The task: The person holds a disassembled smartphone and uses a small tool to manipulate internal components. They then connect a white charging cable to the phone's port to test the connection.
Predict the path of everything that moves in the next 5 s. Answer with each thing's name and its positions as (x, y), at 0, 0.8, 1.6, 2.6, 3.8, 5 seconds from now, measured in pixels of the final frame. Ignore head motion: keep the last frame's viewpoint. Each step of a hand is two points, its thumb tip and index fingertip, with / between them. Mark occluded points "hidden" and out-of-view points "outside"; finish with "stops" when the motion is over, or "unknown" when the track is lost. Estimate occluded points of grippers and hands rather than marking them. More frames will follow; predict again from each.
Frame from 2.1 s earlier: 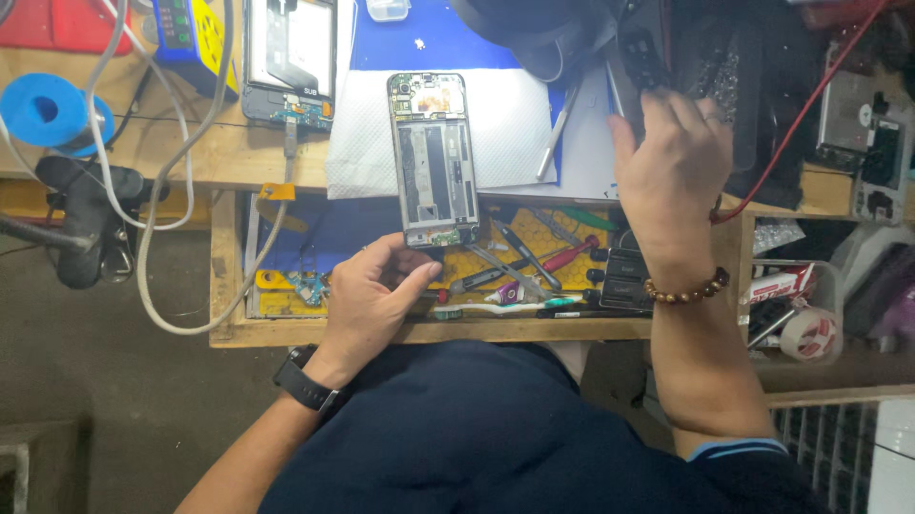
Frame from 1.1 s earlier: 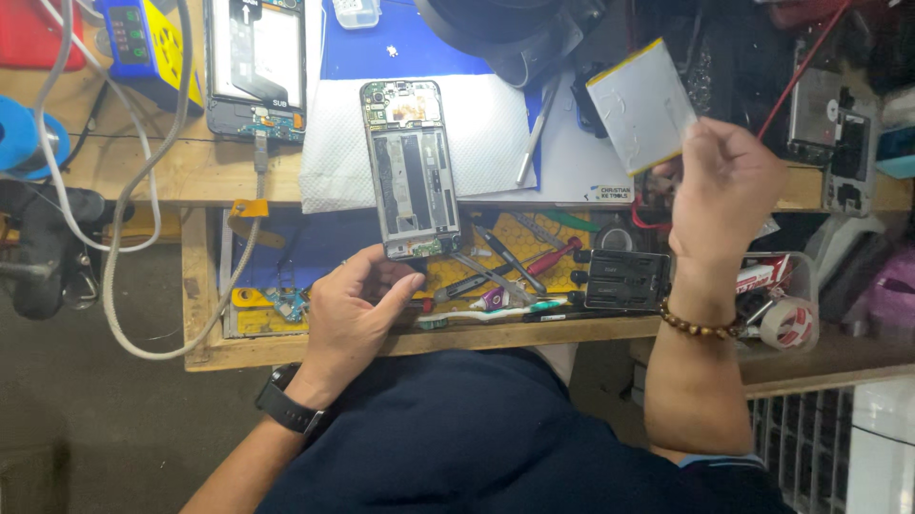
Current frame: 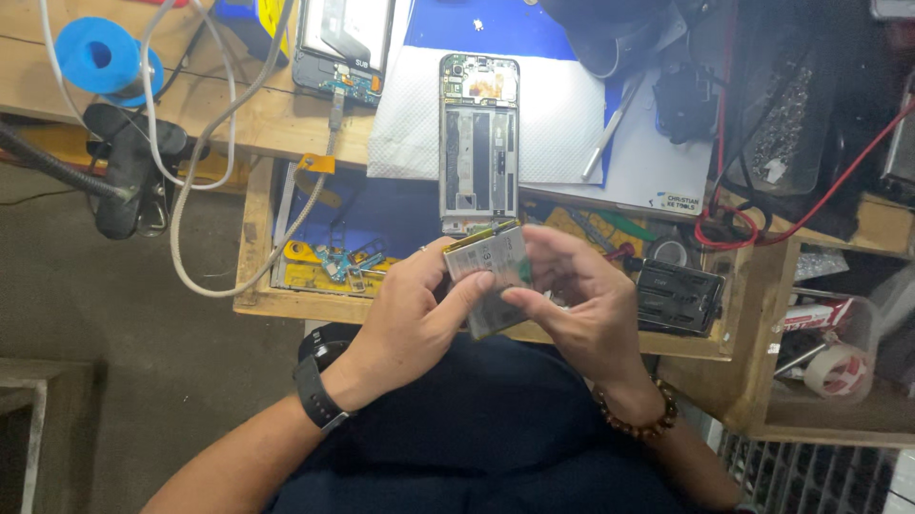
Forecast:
disassembled smartphone: (479, 143) (471, 139) (467, 152) (435, 285) (449, 326) (441, 330)
silver phone battery with yellow edges: (490, 277) (481, 155) (470, 166) (435, 301) (446, 341) (437, 344)
left hand: (485, 276)/(489, 258) (433, 203)/(454, 188) (446, 210)/(459, 191) (429, 274)/(438, 251) (451, 303)/(456, 278) (450, 308)/(456, 278)
right hand: (512, 287)/(527, 233) (514, 156)/(510, 129) (499, 169)/(512, 148) (477, 287)/(470, 255) (471, 290)/(460, 279) (465, 297)/(451, 278)

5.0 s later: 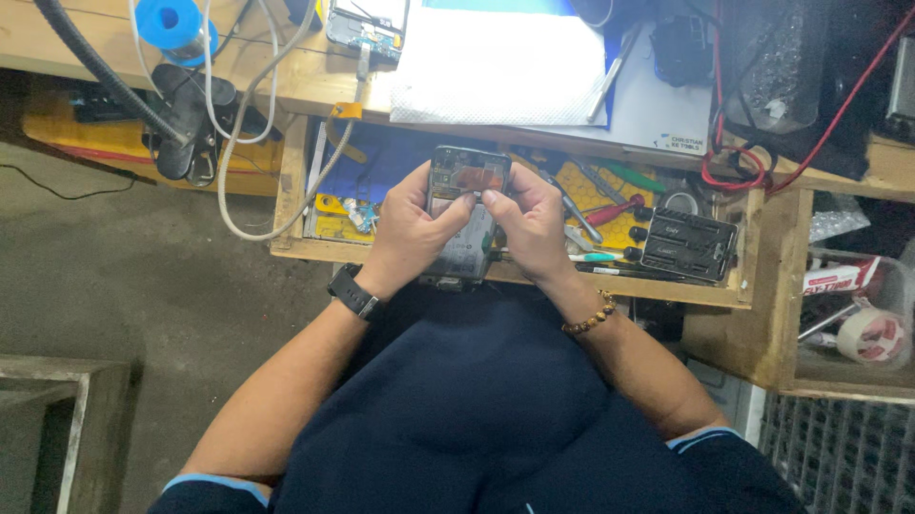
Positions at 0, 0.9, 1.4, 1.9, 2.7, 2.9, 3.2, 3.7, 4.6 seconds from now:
disassembled smartphone: (463, 217) (465, 217) (464, 217) (488, 202) (510, 204) (505, 209) (495, 214) (491, 219) (488, 221)
silver phone battery with yellow edges: (460, 238) (462, 239) (459, 237) (478, 222) (505, 213) (503, 217) (492, 224) (489, 230) (485, 234)
white charging cable: (140, 51) (140, 51) (140, 51) (140, 51) (140, 51) (140, 51) (140, 51) (110, 65) (81, 167)
left hand: (471, 196)/(476, 170) (465, 196)/(469, 176) (461, 198)/(464, 169) (460, 193)/(456, 169) (335, 237)/(348, 223) (176, 206)/(182, 198) (107, 143)/(101, 127) (129, 123)/(125, 109) (144, 251)/(157, 243)
right hand: (485, 195)/(472, 178) (486, 191)/(476, 174) (481, 190)/(472, 173) (516, 177)/(508, 158) (542, 171)/(528, 150) (542, 175)/(530, 154) (529, 179)/(515, 159) (524, 183)/(510, 162) (519, 183)/(509, 163)

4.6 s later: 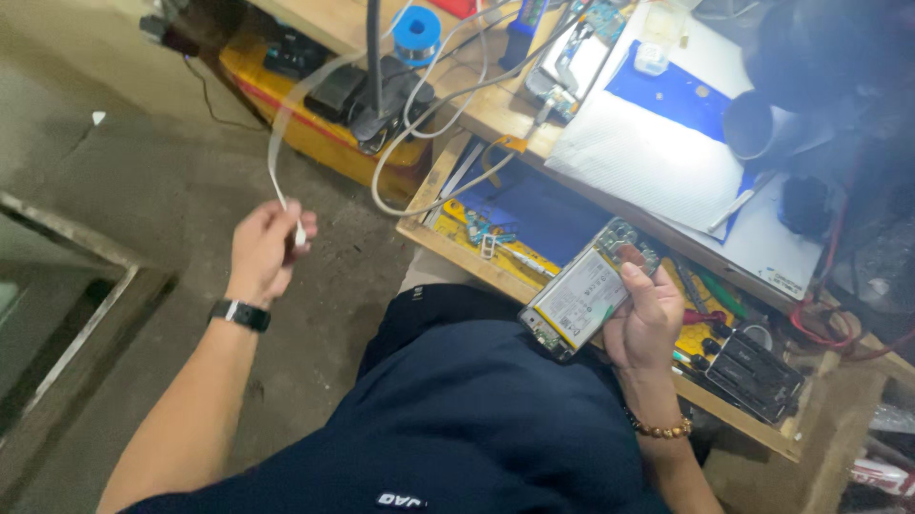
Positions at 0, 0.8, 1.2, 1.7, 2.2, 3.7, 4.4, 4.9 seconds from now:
disassembled smartphone: (589, 288) (587, 289) (606, 279) (643, 267) (640, 271) (641, 270) (634, 263) (621, 261)
silver phone battery with yellow edges: (582, 298) (581, 296) (599, 286) (636, 268) (633, 273) (631, 271) (624, 264) (611, 262)
white charging cable: (282, 114) (277, 143) (321, 155) (403, 202) (416, 202) (411, 204) (372, 200) (363, 204)
left hand: (297, 195)/(304, 194) (377, 165)/(360, 154) (428, 249)/(433, 233) (565, 283)/(563, 275) (568, 293)/(572, 284) (555, 281)/(555, 275) (578, 349)/(579, 314) (580, 363)/(578, 329)
right hand: (633, 267)/(628, 247) (631, 267)/(625, 248) (655, 264)/(648, 240) (693, 266)/(685, 236) (690, 269)/(682, 242) (692, 277)/(691, 251) (682, 270)/(684, 246) (672, 265)/(675, 245)

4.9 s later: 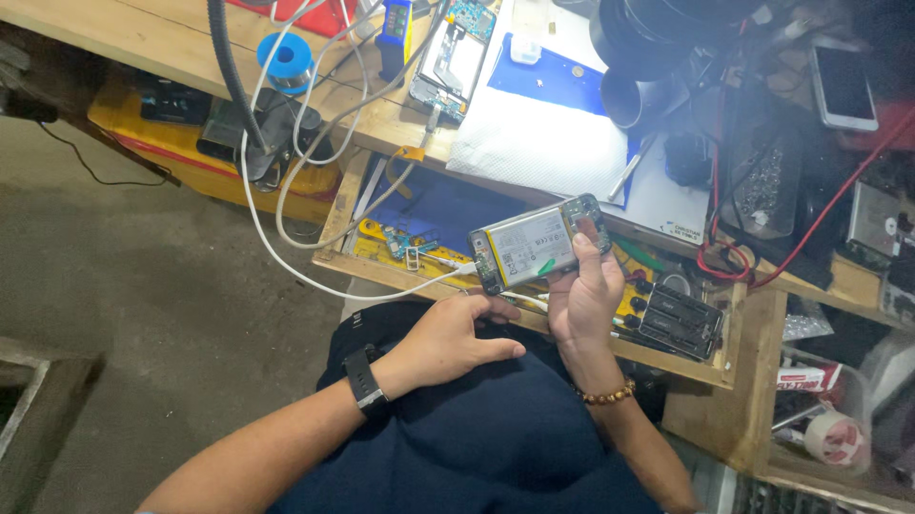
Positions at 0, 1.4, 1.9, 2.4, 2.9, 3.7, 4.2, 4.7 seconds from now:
disassembled smartphone: (539, 244) (538, 245) (538, 245) (538, 245) (527, 232) (492, 223) (484, 224) (477, 223)
silver phone battery with yellow edges: (530, 247) (530, 248) (530, 248) (530, 248) (517, 243) (489, 239) (482, 240) (477, 240)
white charging cable: (267, 246) (266, 245) (266, 245) (265, 244) (287, 235) (305, 233) stops
left hand: (519, 351)/(513, 318) (518, 355)/(514, 318) (517, 358)/(513, 322) (521, 362)/(516, 325) (497, 237)/(488, 197) (499, 196)/(505, 180) (493, 191)/(493, 179) (488, 191)/(486, 181)
right hand: (583, 238)/(583, 218) (581, 238)/(580, 218) (580, 239)/(581, 220) (581, 238)/(581, 219) (562, 212)/(555, 195) (511, 195)/(499, 179) (510, 198)/(498, 188) (505, 197)/(494, 187)

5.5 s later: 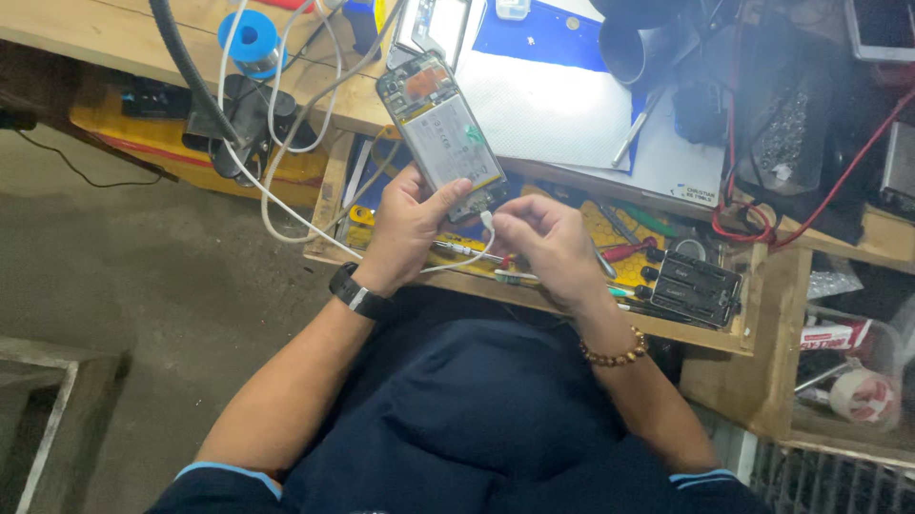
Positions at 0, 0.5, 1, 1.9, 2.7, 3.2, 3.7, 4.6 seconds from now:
disassembled smartphone: (442, 136) (435, 139) (431, 144) (435, 149) (431, 152) (430, 153) (428, 154) (430, 146)
silver phone battery with yellow edges: (450, 148) (444, 153) (441, 161) stops
left hand: (465, 183)/(468, 163) (473, 209)/(461, 170) (468, 214)/(457, 180) (466, 219)/(460, 186) stops
right hand: (502, 216)/(494, 217) (485, 231)/(484, 235) (479, 233)/(476, 237) (478, 238)/(474, 242) (479, 238)/(476, 242) (483, 237)/(478, 239) (481, 238)/(477, 240) (476, 241)/(477, 242)

